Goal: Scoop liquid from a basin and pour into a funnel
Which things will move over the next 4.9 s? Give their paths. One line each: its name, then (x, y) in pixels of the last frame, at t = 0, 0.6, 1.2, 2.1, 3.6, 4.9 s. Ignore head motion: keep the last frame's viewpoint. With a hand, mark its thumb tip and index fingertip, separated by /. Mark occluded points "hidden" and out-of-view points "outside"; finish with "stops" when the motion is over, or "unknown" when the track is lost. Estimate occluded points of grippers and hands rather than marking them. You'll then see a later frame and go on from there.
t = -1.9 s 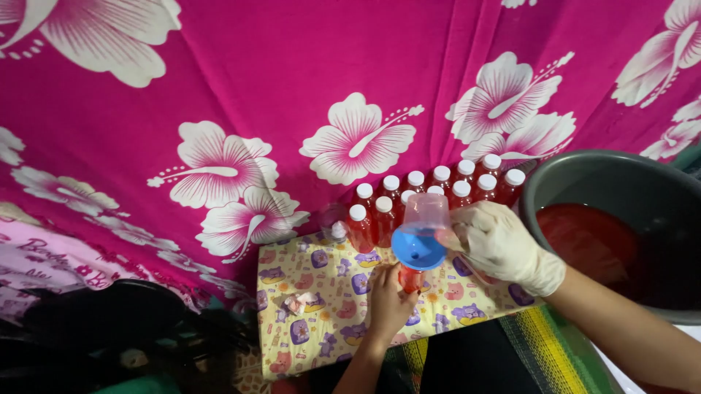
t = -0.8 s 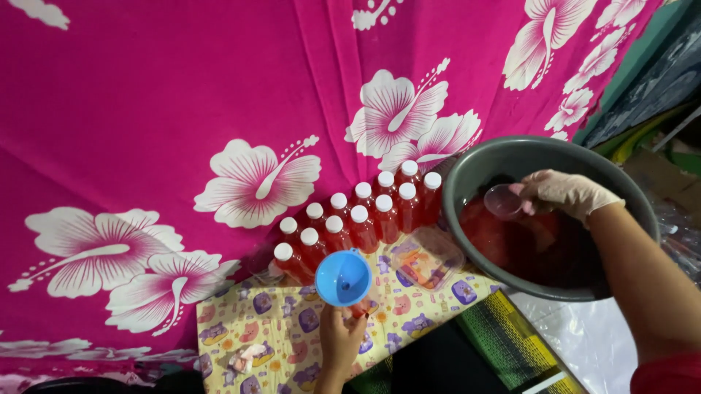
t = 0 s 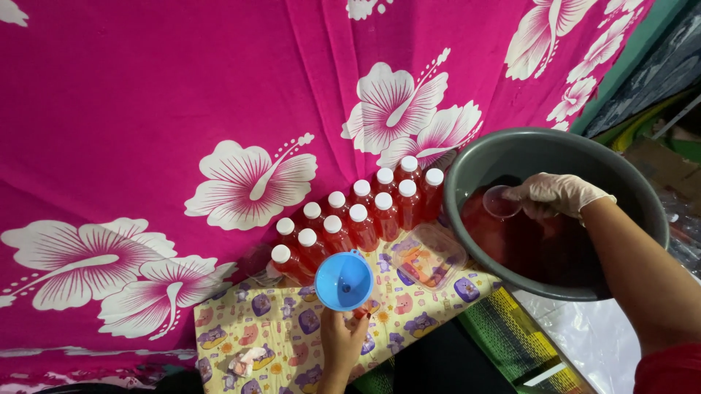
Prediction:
small clear plastic cup: (502, 201) (503, 199) (510, 198) (518, 192) (542, 199) (527, 183)
left hand: (363, 316)/(357, 307) (363, 323)/(352, 306) (366, 322)/(351, 302) (367, 324)/(358, 311) (367, 321)/(354, 301) (370, 316)/(353, 289)
right hand: (502, 195)/(528, 207) (509, 195)/(529, 217) (510, 195)/(543, 213) (520, 191)/(534, 200) (542, 200)/(534, 198) (544, 172)/(551, 200)

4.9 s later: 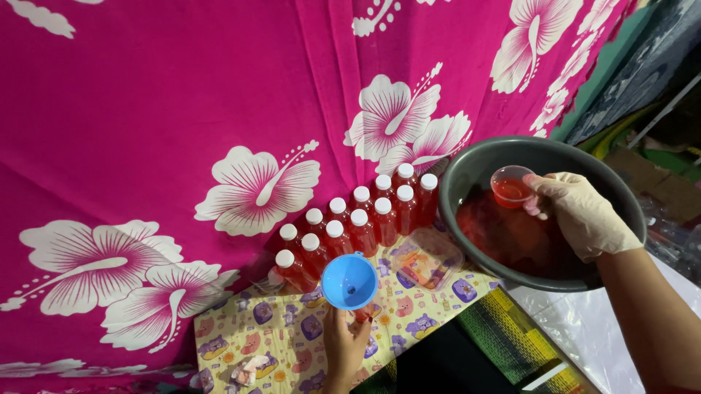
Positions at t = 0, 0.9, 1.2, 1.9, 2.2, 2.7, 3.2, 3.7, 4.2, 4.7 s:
small clear plastic cup: (512, 186) (512, 189) (515, 187) (525, 175) (519, 177) (521, 176) (489, 154) (343, 200) (330, 226) (329, 228)
left hand: (367, 321)/(349, 294) (367, 319)/(351, 297) (365, 319)/(353, 300) (362, 321)/(354, 307) (362, 319)/(355, 309) (365, 317)/(347, 292) (366, 315)/(345, 290) (368, 319)/(352, 304) (360, 324)/(356, 326) (360, 328)/(353, 318)
right hand: (526, 176)/(535, 201) (526, 179)/(531, 202) (532, 175)/(535, 199) (539, 166)/(539, 189) (534, 169)/(536, 192) (537, 170)/(535, 192) (509, 143)/(510, 164) (364, 180)/(374, 199) (342, 206)/(361, 233) (347, 209)/(357, 234)

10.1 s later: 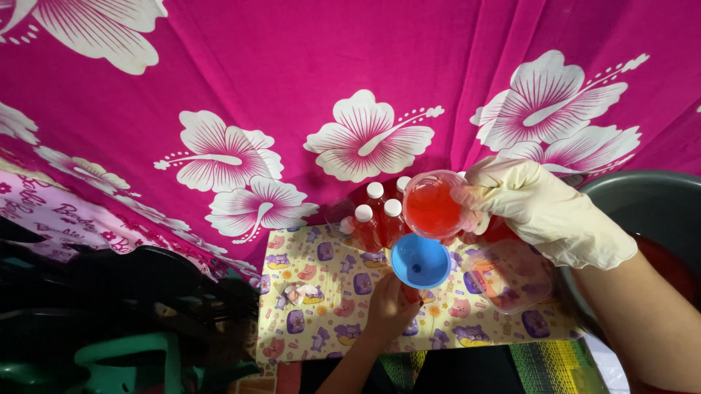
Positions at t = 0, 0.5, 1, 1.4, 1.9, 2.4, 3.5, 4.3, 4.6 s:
left hand: (417, 300)/(409, 294) (416, 302)/(409, 299) (424, 301)/(407, 265) (417, 288)/(385, 236) (414, 288)/(390, 229) (422, 289)/(398, 229) (414, 308)/(400, 256) (413, 297)/(415, 279) (413, 296)/(408, 293)
right hand: (460, 190)/(466, 220) (459, 191)/(470, 223) (449, 191)/(458, 219) (439, 198)/(456, 220) (444, 186)/(451, 214) (450, 191)/(461, 219) (453, 191)/(461, 217) (454, 186)/(458, 212) (454, 186)/(458, 209)

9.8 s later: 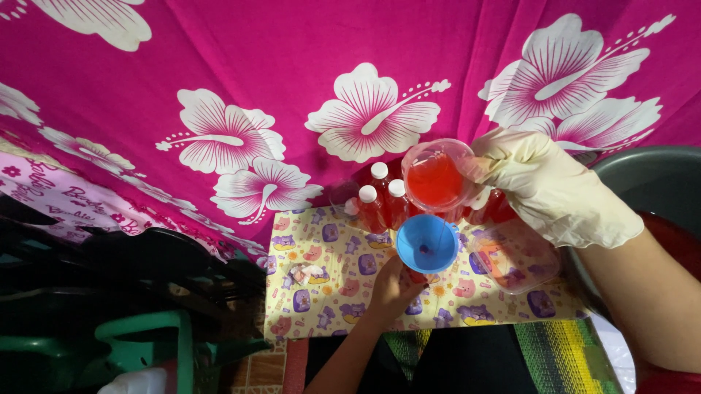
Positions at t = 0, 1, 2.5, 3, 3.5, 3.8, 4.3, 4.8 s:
right hand: (462, 161)/(472, 196) (466, 165)/(471, 193) (463, 146)/(481, 189) (464, 153)/(479, 198) (466, 166)/(482, 203) (471, 170)/(477, 194) stops

